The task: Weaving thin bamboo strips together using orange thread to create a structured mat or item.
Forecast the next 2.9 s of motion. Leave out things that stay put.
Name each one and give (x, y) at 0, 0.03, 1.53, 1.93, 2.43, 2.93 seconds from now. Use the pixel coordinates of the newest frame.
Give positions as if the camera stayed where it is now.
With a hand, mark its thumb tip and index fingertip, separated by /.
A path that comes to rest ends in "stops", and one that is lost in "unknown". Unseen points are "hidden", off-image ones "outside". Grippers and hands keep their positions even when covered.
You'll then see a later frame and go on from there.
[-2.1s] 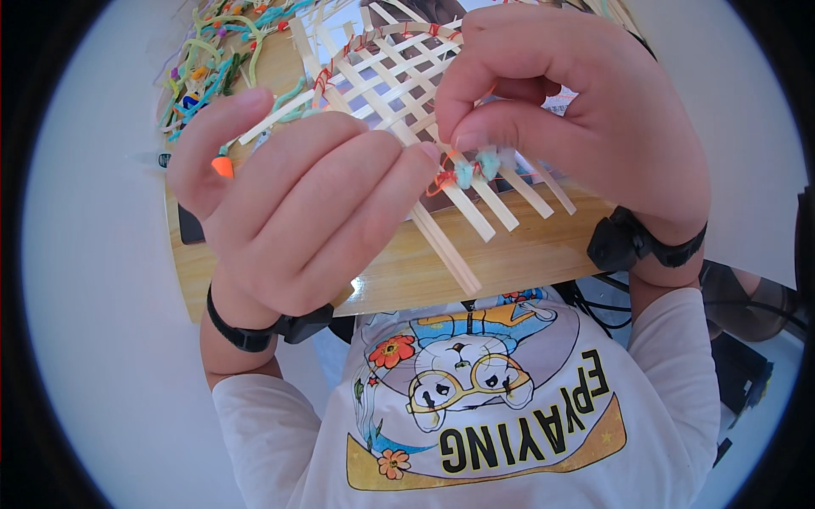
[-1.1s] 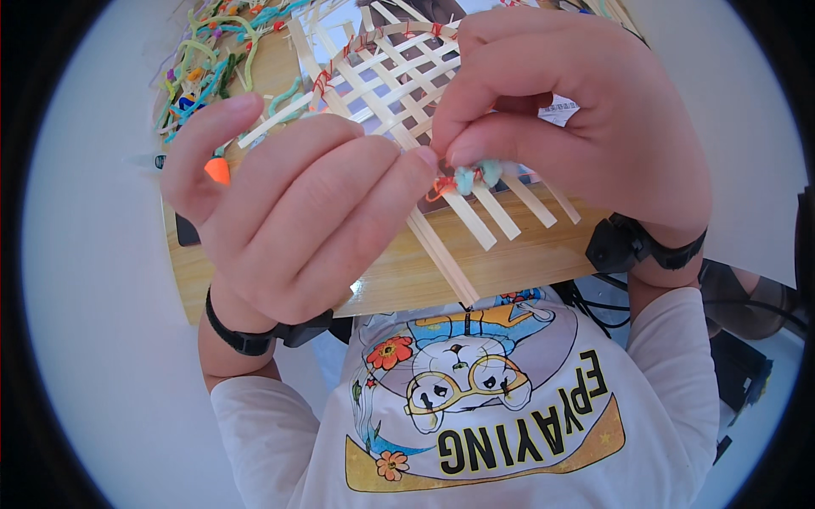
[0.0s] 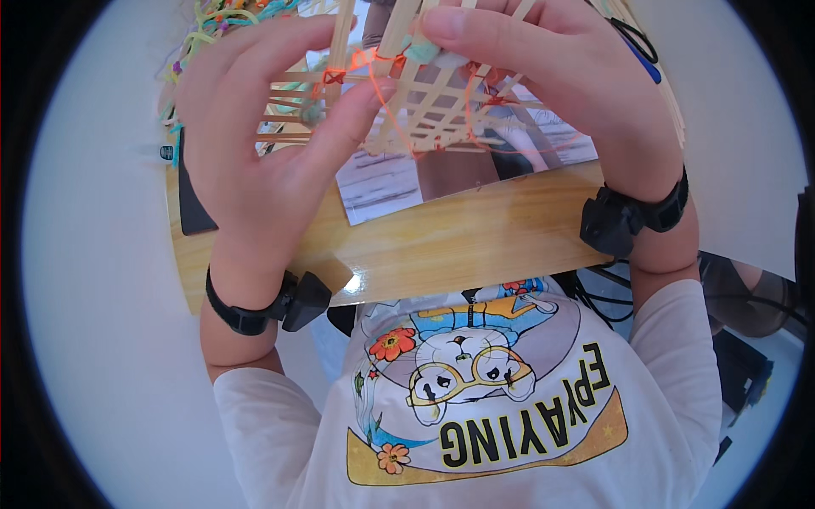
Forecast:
round woven bamboo mat: (410, 102) (409, 104) (478, 117) (474, 90) (455, 78) (404, 53)
orange thread: (382, 99) (381, 99) (529, 72) (537, 76) (539, 52) (634, 65)
left hand: (341, 69)/(312, 30) (345, 75)/(321, 37) (417, 158)/(432, 134) (440, 128)/(461, 112) (418, 117)/(450, 105) (377, 82)/(389, 62)
right hand: (422, 7)/(418, 64) (422, 10)/(419, 70) (550, 51)/(487, 37) (556, 64)/(531, 36) (560, 64)/(540, 24) (655, 97)/(649, 52)

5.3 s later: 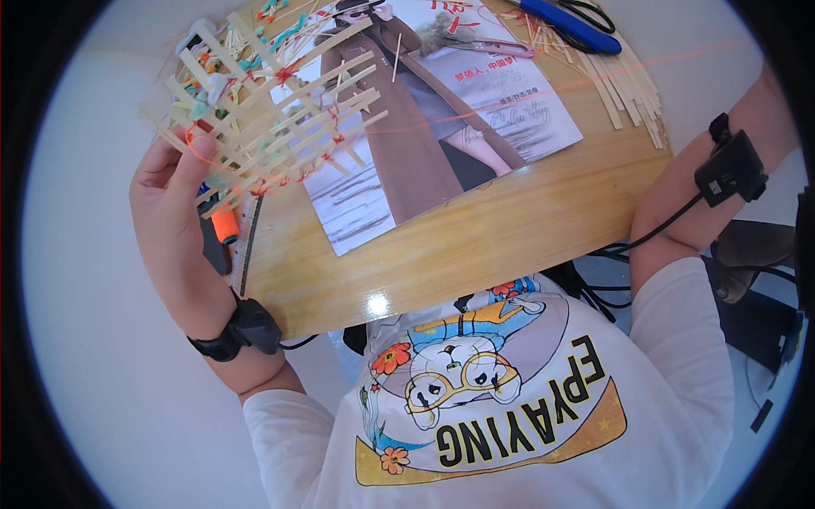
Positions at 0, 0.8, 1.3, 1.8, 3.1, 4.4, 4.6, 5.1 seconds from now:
round woven bamboo mat: (265, 125) (210, 70) (211, 69) (282, 80) (311, 106) (308, 115) (310, 114) (306, 100)
orange thread: hidden hidden (283, 141) (506, 75) (346, 127) (353, 168) (350, 173) (348, 180)
left hand: (204, 138)/(201, 127) (171, 114)/(170, 110) (145, 132)/(160, 126) (262, 145)/(266, 135) (323, 186)/(331, 182) (324, 200)/(324, 208) (326, 199)/(325, 206) (305, 178)/(305, 187)

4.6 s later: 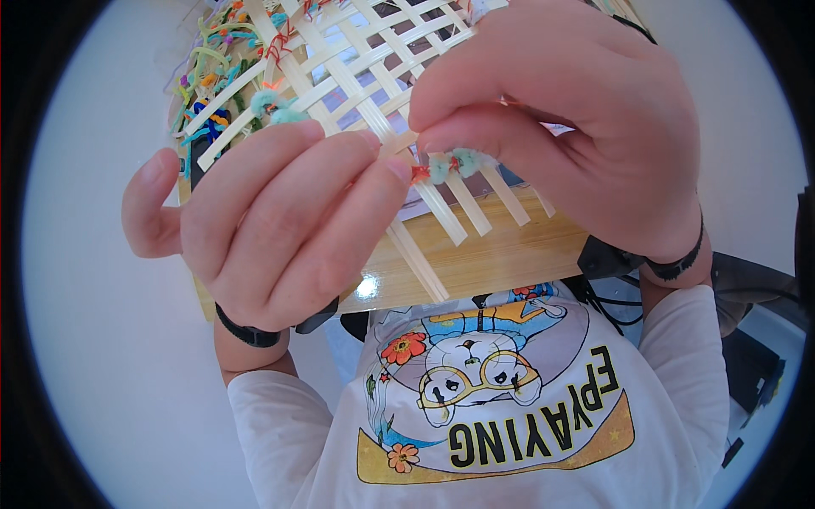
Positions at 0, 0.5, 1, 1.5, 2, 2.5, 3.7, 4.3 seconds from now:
round woven bamboo mat: (385, 76) (380, 61) (381, 59) (384, 65) (383, 77) (383, 74) (349, 38) (338, 42)
orange thread: (419, 148) (419, 154) (445, 162) (436, 166) (427, 137) (435, 145) (394, 41) (421, 197)
left hand: (383, 172)/(388, 179) (359, 146)/(367, 154) (354, 143)/(360, 142) (371, 152)/(370, 149) (373, 174)/(377, 182) (374, 171)/(378, 179) (315, 96)/(310, 91) (310, 117)/(322, 127)
right hand: (504, 148)/(498, 135) (485, 140)/(483, 123) (565, 142)/(558, 121) (536, 152)/(533, 130) (516, 159)/(513, 138) (508, 147)/(505, 125) (413, 153)/(397, 117) (430, 207)/(430, 200)

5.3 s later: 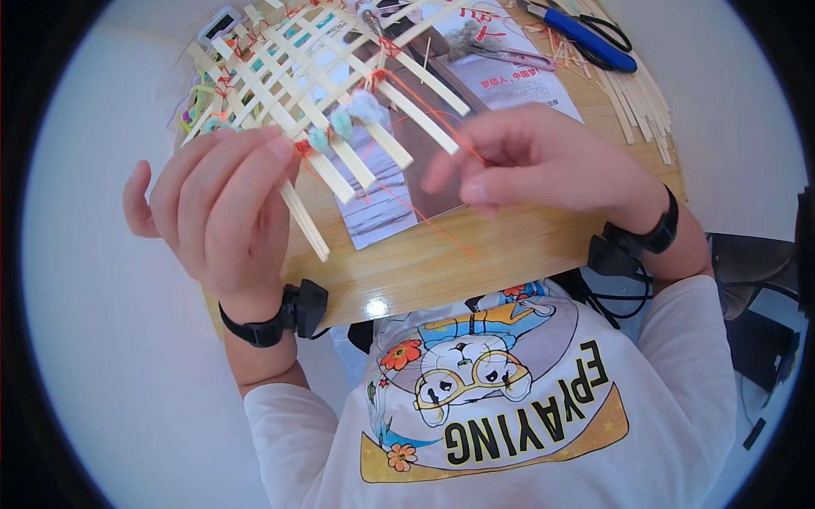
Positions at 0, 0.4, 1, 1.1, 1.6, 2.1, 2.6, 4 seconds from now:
round woven bamboo mat: (303, 74) (276, 72) (290, 66) (291, 68) (299, 68) (286, 64) (292, 61) (252, 63)
orange thread: (439, 216) (491, 182) (517, 189) (450, 234) (394, 234) (400, 216) (393, 209) (434, 114)
left hand: (282, 143)/(283, 146) (264, 131)/(267, 130) (294, 119)/(298, 121) (295, 119)/(299, 121) (297, 121)/(299, 122) (271, 125)/(278, 129) (278, 123)/(288, 120) (250, 112)/(238, 109)
right hand: (473, 194)/(437, 169) (634, 195)/(611, 208) (675, 401)/(639, 379) (602, 449)/(576, 416) (481, 395)/(452, 361) (439, 137)/(432, 121) (369, 111)/(371, 121) (593, 143)/(582, 158)

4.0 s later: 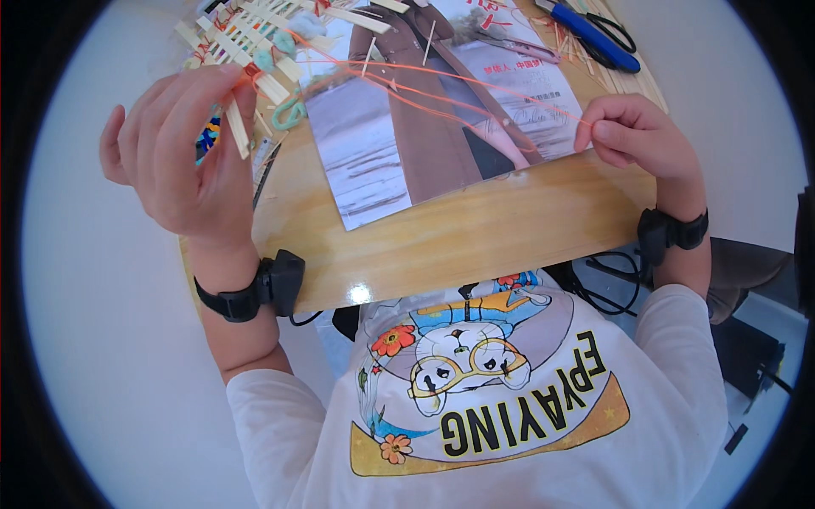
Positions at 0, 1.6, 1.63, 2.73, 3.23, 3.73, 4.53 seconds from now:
round woven bamboo mat: (252, 31) (306, 28) (305, 29) (326, 41) (320, 38) (291, 22) (285, 19)
orange thread: (433, 97) (417, 125) (416, 126) (406, 127) (416, 118) (380, 113) (436, 172)
left hand: (245, 81)/(234, 75) (296, 101)/(312, 90) (297, 101)/(313, 90) (314, 103)/(329, 98) (304, 97)/(313, 88) (271, 83)/(277, 72) (261, 84)/(268, 73)
right hand: (593, 134)/(581, 149) (472, 58)/(464, 32) (460, 62)/(453, 36) (401, 46)/(403, 20) (423, 15)/outside (419, 123)/(402, 110) (532, 256)/(533, 253)

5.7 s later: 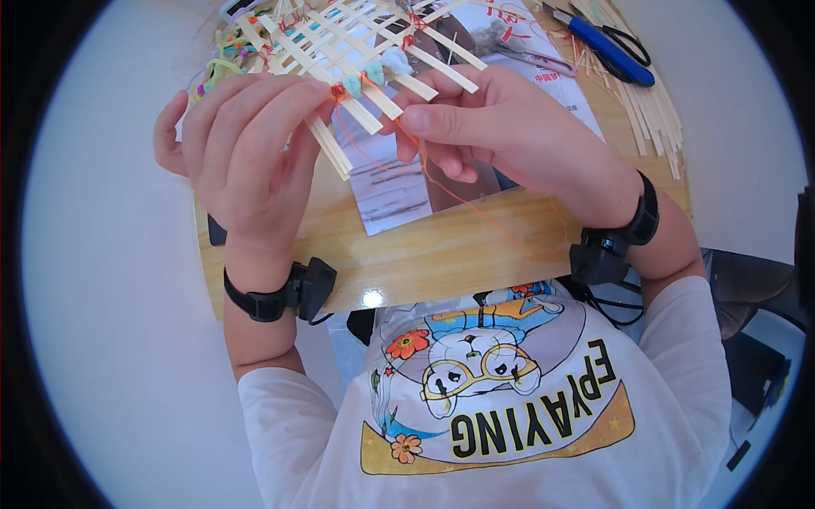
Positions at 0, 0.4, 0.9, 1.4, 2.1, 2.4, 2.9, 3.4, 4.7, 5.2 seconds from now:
round woven bamboo mat: (339, 38) (335, 41) (331, 39) (335, 38) (333, 40) (335, 40) (322, 35) (349, 43) (399, 86) (411, 75)
orange thread: (439, 185) (446, 172) (474, 171) (418, 178) (449, 149) (461, 156) (471, 183) (462, 199) (473, 209) (476, 212)
left hand: (302, 101)/(324, 92) (306, 100)/(318, 92) (304, 99)/(318, 89) (303, 101)/(324, 90) (301, 104)/(319, 92) (301, 104)/(318, 89) (299, 100)/(306, 93) (320, 105)/(338, 98) (371, 139)/(375, 121) (382, 137)/(387, 107)
right hand: (404, 117)/(389, 137) (441, 100)/(429, 107) (521, 206)/(524, 202) (420, 202)/(395, 178) (484, 120)/(451, 99) (467, 122)/(440, 94) (526, 222)/(523, 224) (480, 141)/(454, 126) (438, 143)/(423, 155) (438, 114)/(412, 106)

